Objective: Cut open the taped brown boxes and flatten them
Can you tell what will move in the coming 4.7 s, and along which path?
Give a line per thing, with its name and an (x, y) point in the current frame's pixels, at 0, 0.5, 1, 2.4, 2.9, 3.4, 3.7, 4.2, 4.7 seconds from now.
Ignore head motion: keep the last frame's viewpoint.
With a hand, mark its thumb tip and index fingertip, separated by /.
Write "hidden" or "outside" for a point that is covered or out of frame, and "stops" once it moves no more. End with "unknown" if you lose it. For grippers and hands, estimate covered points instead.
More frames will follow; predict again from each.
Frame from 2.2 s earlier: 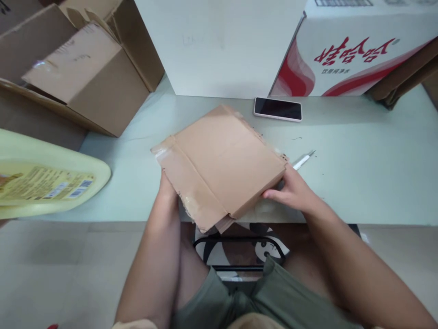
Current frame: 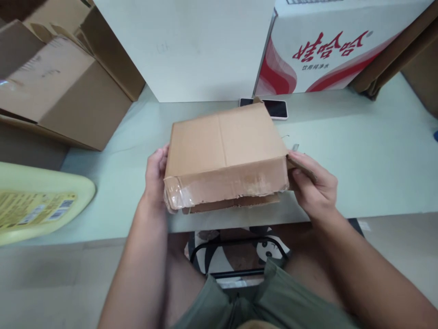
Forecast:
brown cardboard box: (226, 157) (223, 187) (227, 173) (221, 151) (321, 109) (401, 76) outside outside outside
left hand: (167, 144)/(183, 146) (160, 143)/(174, 143) unknown

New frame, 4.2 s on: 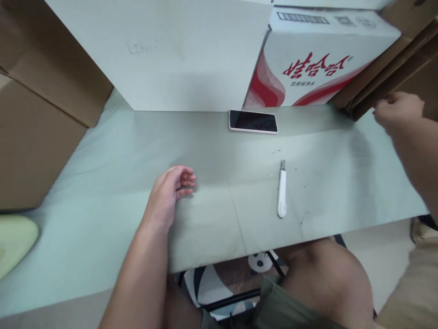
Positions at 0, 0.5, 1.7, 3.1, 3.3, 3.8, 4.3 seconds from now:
brown cardboard box: (411, 81) (413, 72) hidden hidden hidden hidden hidden
brown cardboard box: (31, 137) (31, 137) outside (215, 200) (220, 201) (189, 178) (201, 155)
left hand: (185, 166)/(190, 173) (154, 181)/(157, 186) (21, 239)/(29, 248) (1, 247)/(142, 199) (128, 204)/(135, 175) (94, 188)/(109, 177) (152, 198)/(190, 211)

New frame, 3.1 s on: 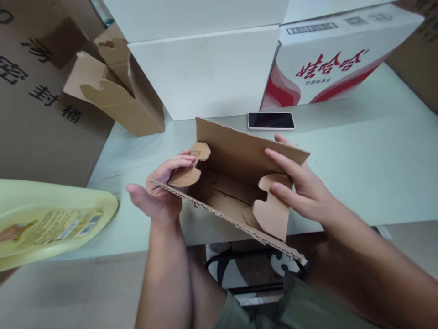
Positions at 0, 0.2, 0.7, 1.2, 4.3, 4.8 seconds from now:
brown cardboard box: (236, 192) (239, 193) (213, 174) (226, 153) (235, 172) (230, 167)
white utility knife: (298, 174) (298, 174) (298, 174) (298, 174) hidden (286, 170)
left hand: (140, 175)/(189, 169) (184, 169)/(184, 155) (157, 166)/(164, 161) (194, 171)/(217, 190) (203, 163)/(199, 153) unknown
right hand: (271, 188)/(271, 149) (290, 197)/(286, 157) (278, 183)/(255, 172) (282, 198)/(267, 162) unknown

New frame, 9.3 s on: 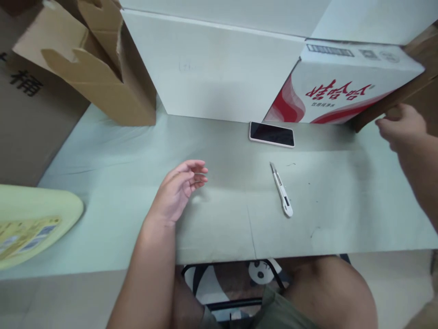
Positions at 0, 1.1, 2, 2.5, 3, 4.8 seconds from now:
brown cardboard box: (96, 73) (78, 86) (235, 233) (207, 248) (198, 203) (212, 210)
white utility knife: (281, 190) (281, 190) (281, 190) (281, 190) hidden (327, 324)
left hand: (195, 173)/(200, 166) (115, 180)/(123, 187) (167, 194)/(178, 179) (158, 190)/(175, 175) (145, 194)/(183, 201) (199, 197)/(195, 171)
right hand: (367, 126)/(386, 108) (110, 99)/(108, 100) (283, 230)/(291, 201) (298, 263)/(268, 213) (239, 280)/(241, 230) outside/(324, 314)

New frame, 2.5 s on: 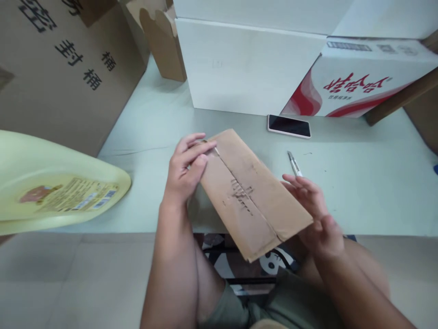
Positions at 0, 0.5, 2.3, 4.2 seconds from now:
brown cardboard box: (250, 194) (244, 158) (245, 177) (267, 185)
white utility knife: (295, 165) hidden (345, 262) (319, 187)
left hand: (207, 154)/(215, 147) (195, 159)/(214, 175) (230, 169)/(227, 148) (269, 219)/(252, 163)
right hand: (321, 213)/(292, 181) (274, 220)/(278, 177) (352, 279)/(343, 250) (329, 223)/(323, 202)

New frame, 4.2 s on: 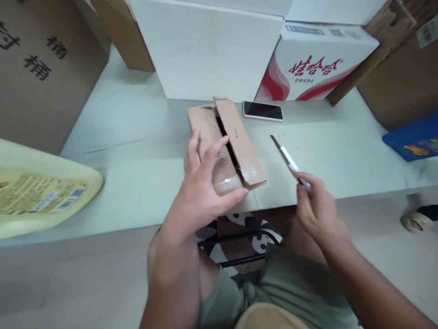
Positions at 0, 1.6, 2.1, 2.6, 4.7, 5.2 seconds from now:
brown cardboard box: (226, 148) (256, 150) (239, 175) (232, 174) (376, 69) (378, 60)
white utility knife: (290, 163) hidden hidden hidden (281, 159) (281, 159)
left hand: (243, 191)/(223, 140) (221, 167)/(220, 173) unknown
right hand: (300, 191)/(294, 174) (293, 157)/(289, 150) (304, 151)/(292, 166) (278, 166)/(273, 161) (342, 98)/(371, 81) (361, 80)/(368, 69)

